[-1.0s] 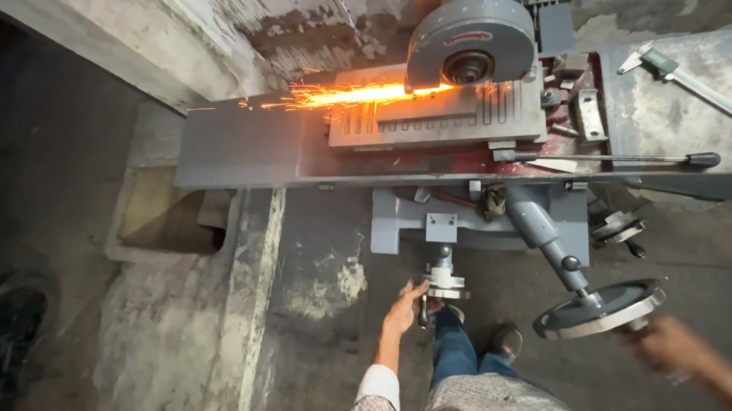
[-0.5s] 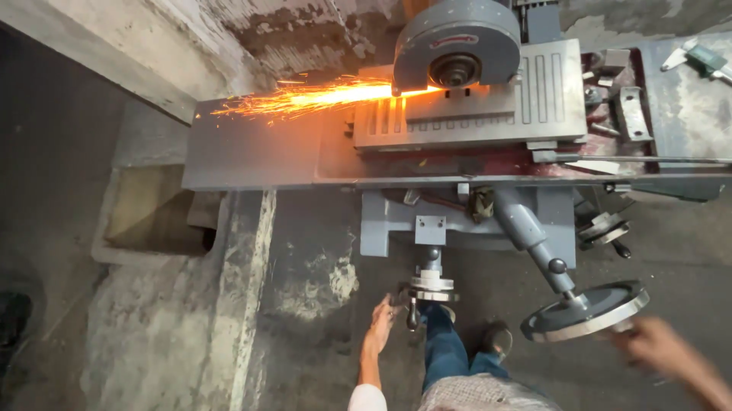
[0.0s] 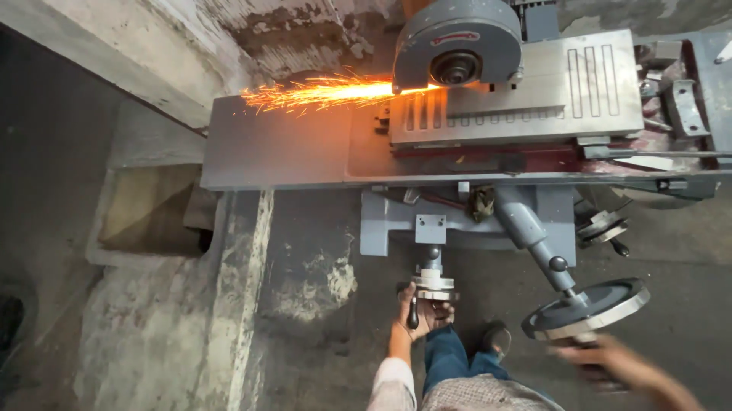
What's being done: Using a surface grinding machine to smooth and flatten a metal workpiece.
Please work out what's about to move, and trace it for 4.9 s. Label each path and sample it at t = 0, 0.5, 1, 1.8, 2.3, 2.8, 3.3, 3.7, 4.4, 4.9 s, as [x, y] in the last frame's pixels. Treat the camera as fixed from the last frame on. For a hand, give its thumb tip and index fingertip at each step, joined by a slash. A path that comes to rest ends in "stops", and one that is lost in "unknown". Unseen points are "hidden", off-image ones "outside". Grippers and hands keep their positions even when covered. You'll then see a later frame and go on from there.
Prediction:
large grey handwheel with chrome rim: [586, 311] [592, 310] [598, 308] [585, 296] [598, 301] [598, 311] [595, 306] [594, 306] [598, 305] [602, 306]
left hand: [409, 283]/[446, 292] [459, 293]/[459, 298] [462, 294]/[463, 294] [468, 291]/[464, 291] [470, 299]/[470, 308] [478, 304]/[481, 306] [464, 301]/[458, 297] [461, 303]/[452, 295] [454, 295]/[438, 285] [392, 284]/[397, 284]
right hand: [564, 351]/[559, 353] [544, 353]/[543, 349] [560, 348]/[561, 351] [559, 349]/[543, 339] [534, 348]/[532, 343] [530, 351]/[526, 345] [613, 346]/[602, 333] [639, 299]/[657, 316] [565, 346]/[574, 350] [654, 305]/[649, 302]

